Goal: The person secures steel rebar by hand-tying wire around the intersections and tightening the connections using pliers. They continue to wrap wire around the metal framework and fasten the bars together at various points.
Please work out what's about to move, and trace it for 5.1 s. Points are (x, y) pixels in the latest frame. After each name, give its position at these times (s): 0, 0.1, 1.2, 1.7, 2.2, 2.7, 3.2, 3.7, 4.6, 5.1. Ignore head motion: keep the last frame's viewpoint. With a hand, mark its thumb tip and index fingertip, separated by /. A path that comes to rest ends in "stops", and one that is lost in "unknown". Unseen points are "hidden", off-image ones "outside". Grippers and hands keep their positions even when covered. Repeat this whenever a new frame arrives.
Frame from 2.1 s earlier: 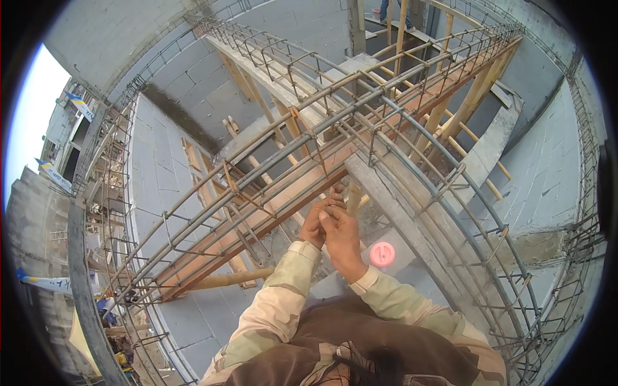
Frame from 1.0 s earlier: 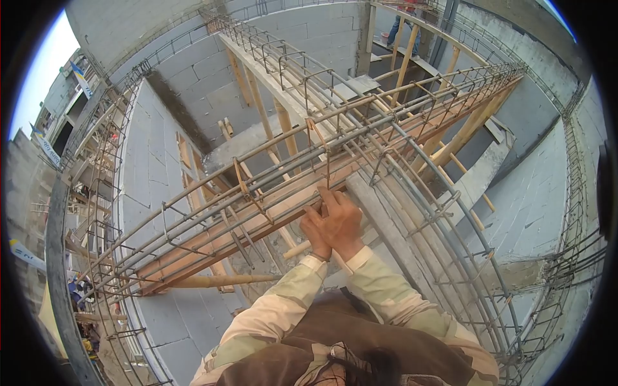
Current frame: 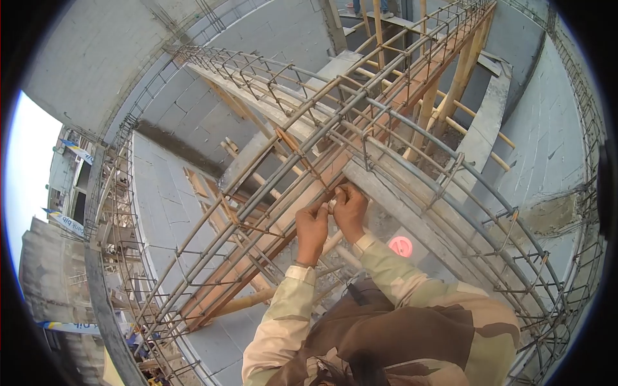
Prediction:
thin tie wire: (330, 200) (332, 198) (336, 188) (336, 185) (335, 188) (329, 191) (327, 186) (324, 194) (329, 189) (333, 198)
left hand: (327, 204)/(331, 205) (328, 200)/(320, 193) (334, 187)/(325, 191) (335, 187)/(328, 181) (334, 188)/(328, 182) (329, 192)/(325, 181) (329, 176)/(325, 184) (324, 176)/(323, 179) (324, 200)/(326, 191) (333, 218)/(330, 210)
right hand: (337, 189)/(338, 190) (338, 189)/(339, 192) (345, 186)/(341, 189) (341, 193)/(338, 188) (339, 202)/(331, 186) (337, 193)/(328, 181) (335, 196)/(327, 180) (330, 199)/(326, 185) (334, 177)/(328, 178) (334, 189)/(334, 188)

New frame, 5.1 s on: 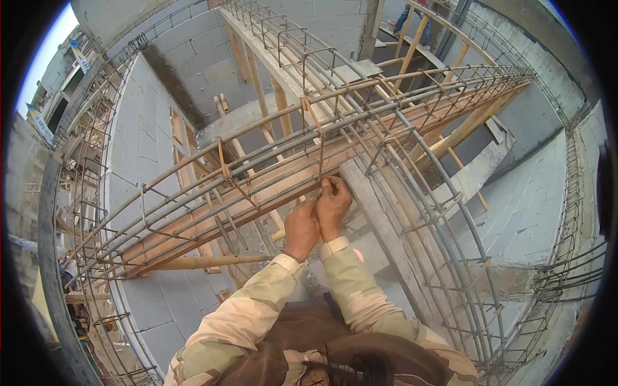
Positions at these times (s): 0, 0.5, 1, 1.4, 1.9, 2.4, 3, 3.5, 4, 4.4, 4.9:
long-handled steel pliers: (225, 223) (225, 223) (225, 223) (225, 223) (225, 223) (225, 223) (225, 223) (237, 244) (351, 268) (348, 236) (330, 207)
thin tie wire: (322, 188) (326, 188) (324, 184) (325, 189) (331, 190) (331, 184) hidden hidden (342, 209) (307, 206) (314, 199)
left hand: (315, 208)/(315, 199) (330, 199)/(330, 196) (343, 217)/(333, 196) (266, 268)/(265, 254) (259, 277)/(263, 271) (241, 282)/(245, 275) (255, 276)/(261, 270) (249, 278)/(255, 273) (322, 216)/(334, 211) (301, 222)/(305, 202) (317, 228)/(310, 201)
right hand: (326, 180)/(325, 180) (325, 183)/(326, 178) (324, 182)/(322, 183) (325, 180)/(321, 181) (317, 186)/(327, 179) (330, 178)/(325, 177) (240, 221)/(238, 229) (244, 260)/(248, 269) (342, 296)/(335, 291) (345, 258)/(340, 251) (328, 235)/(352, 212)

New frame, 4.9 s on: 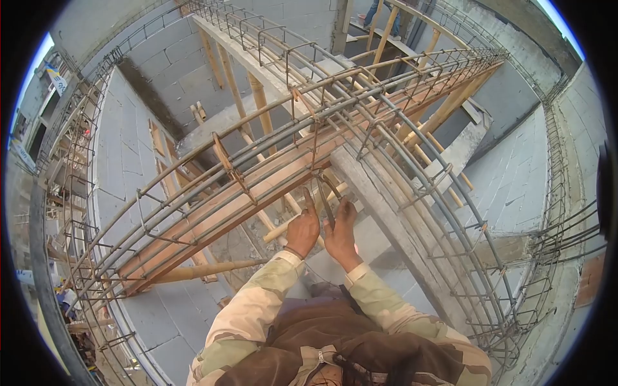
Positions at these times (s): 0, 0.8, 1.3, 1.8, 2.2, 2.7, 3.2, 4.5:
long-handled steel pliers: (324, 196) (329, 195) (328, 197) (327, 202) (325, 203) (328, 192) (328, 207) (330, 213)
thin tie wire: (308, 190) (309, 199) (317, 200) (311, 239) (322, 213) (331, 214) (327, 206) hidden
left hand: (313, 218)/(304, 193) (314, 230)/(302, 199) (329, 229)/(321, 213) (315, 227)/(312, 212) (332, 183)/(336, 195) (337, 184)/(336, 191) (331, 179)/(333, 192) (332, 190)/(331, 197)
right hand: (326, 223)/(347, 198) (341, 228)/(348, 203) (343, 222)/(357, 197) (324, 229)/(329, 229) (332, 230)/(324, 229) (334, 210)/(338, 206) (330, 234)/(331, 241) (344, 228)/(332, 242)

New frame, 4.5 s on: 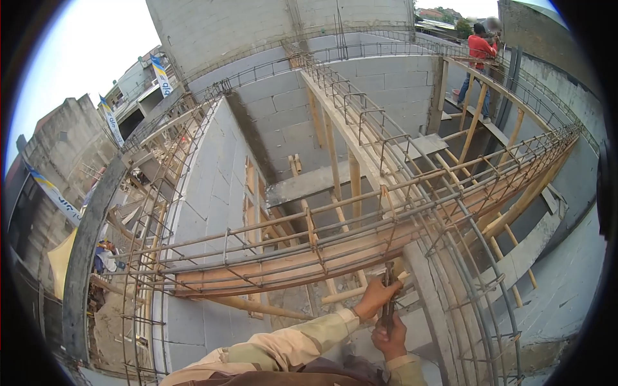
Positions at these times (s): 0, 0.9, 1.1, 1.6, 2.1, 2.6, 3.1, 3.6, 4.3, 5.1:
long-handled steel pliers: (388, 297) (310, 325) (289, 335) (267, 345) (298, 354) (286, 283) (299, 278) stops
thin tie wire: hidden (305, 315) (289, 323) (259, 330) (181, 293) (209, 317) (153, 318) (195, 338) (227, 352) (226, 352)
left hand: (396, 278)/(394, 283) (295, 311)/(305, 304) (273, 320)/(281, 315) (250, 328)/(255, 336) (179, 291)/(180, 298) (208, 318)/(216, 324) (152, 316)/(148, 315) (141, 312)/(143, 315) (192, 336)/(194, 327) (181, 335)/(186, 330)
right hand: (396, 313)/(381, 323) (327, 343)/(321, 346) (310, 351)/(302, 355) (294, 360)/(284, 359) (314, 370)/(307, 361) (291, 305)/(285, 310) (299, 319)/(301, 322) (265, 361)/(264, 361) (270, 363)/(274, 366) (280, 360)/(285, 367)

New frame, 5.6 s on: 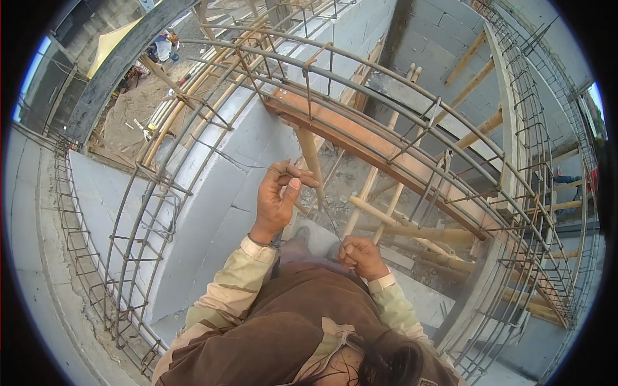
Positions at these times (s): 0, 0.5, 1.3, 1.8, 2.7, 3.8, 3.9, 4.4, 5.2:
thin tie wire: (322, 207) (331, 220) (337, 233) (343, 232) (345, 252) (345, 232) (347, 227) (369, 244) (477, 288)
left hand: (294, 177)/(297, 167) (300, 198)/(300, 207) (302, 205)/(299, 211) (300, 206)/(298, 211) (312, 205)/(309, 204) (314, 160)/(317, 164) (313, 158)/(315, 163) (368, 202)/(368, 209) (507, 271)/(496, 276)
right hand: (349, 246)/(343, 256) (370, 238)/(368, 238) (381, 261)/(380, 261) (388, 263)/(387, 264) (391, 304)/(384, 305) (375, 294)/(377, 300) (376, 283)/(378, 288) (364, 283)/(379, 260) (466, 296)/(468, 289)

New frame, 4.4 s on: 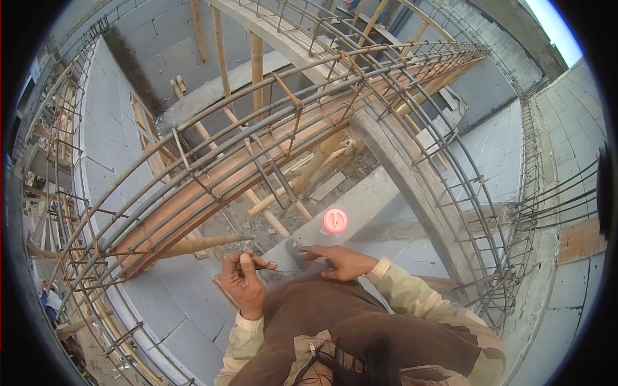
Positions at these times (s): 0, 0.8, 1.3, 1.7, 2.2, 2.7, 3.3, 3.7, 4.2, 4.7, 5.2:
thin tie wire: (282, 269) (388, 171) (380, 146) (378, 142) (364, 116) (379, 108) (376, 122) (389, 147) (393, 148) (386, 151) (399, 152)
left hand: (241, 254)/(249, 254) (392, 131)/(389, 143) (385, 109)/(382, 120) (386, 109)/(394, 85) (365, 89)/(360, 83) (388, 94)/(389, 91) (388, 88)/(386, 86) (379, 130)/(397, 122) (382, 126)/(382, 133) (390, 137)/(383, 141) (409, 130)/(405, 136)
right hand: (324, 272)/(308, 249) (389, 186)/(383, 180) (383, 159)/(374, 157) (366, 146)/(359, 141) (377, 110)/(373, 102) (374, 116)/(369, 112) (369, 126)/(363, 121) (398, 158)/(389, 159) (402, 161)/(402, 149) (385, 160)/(390, 153) (400, 160)/(397, 163)

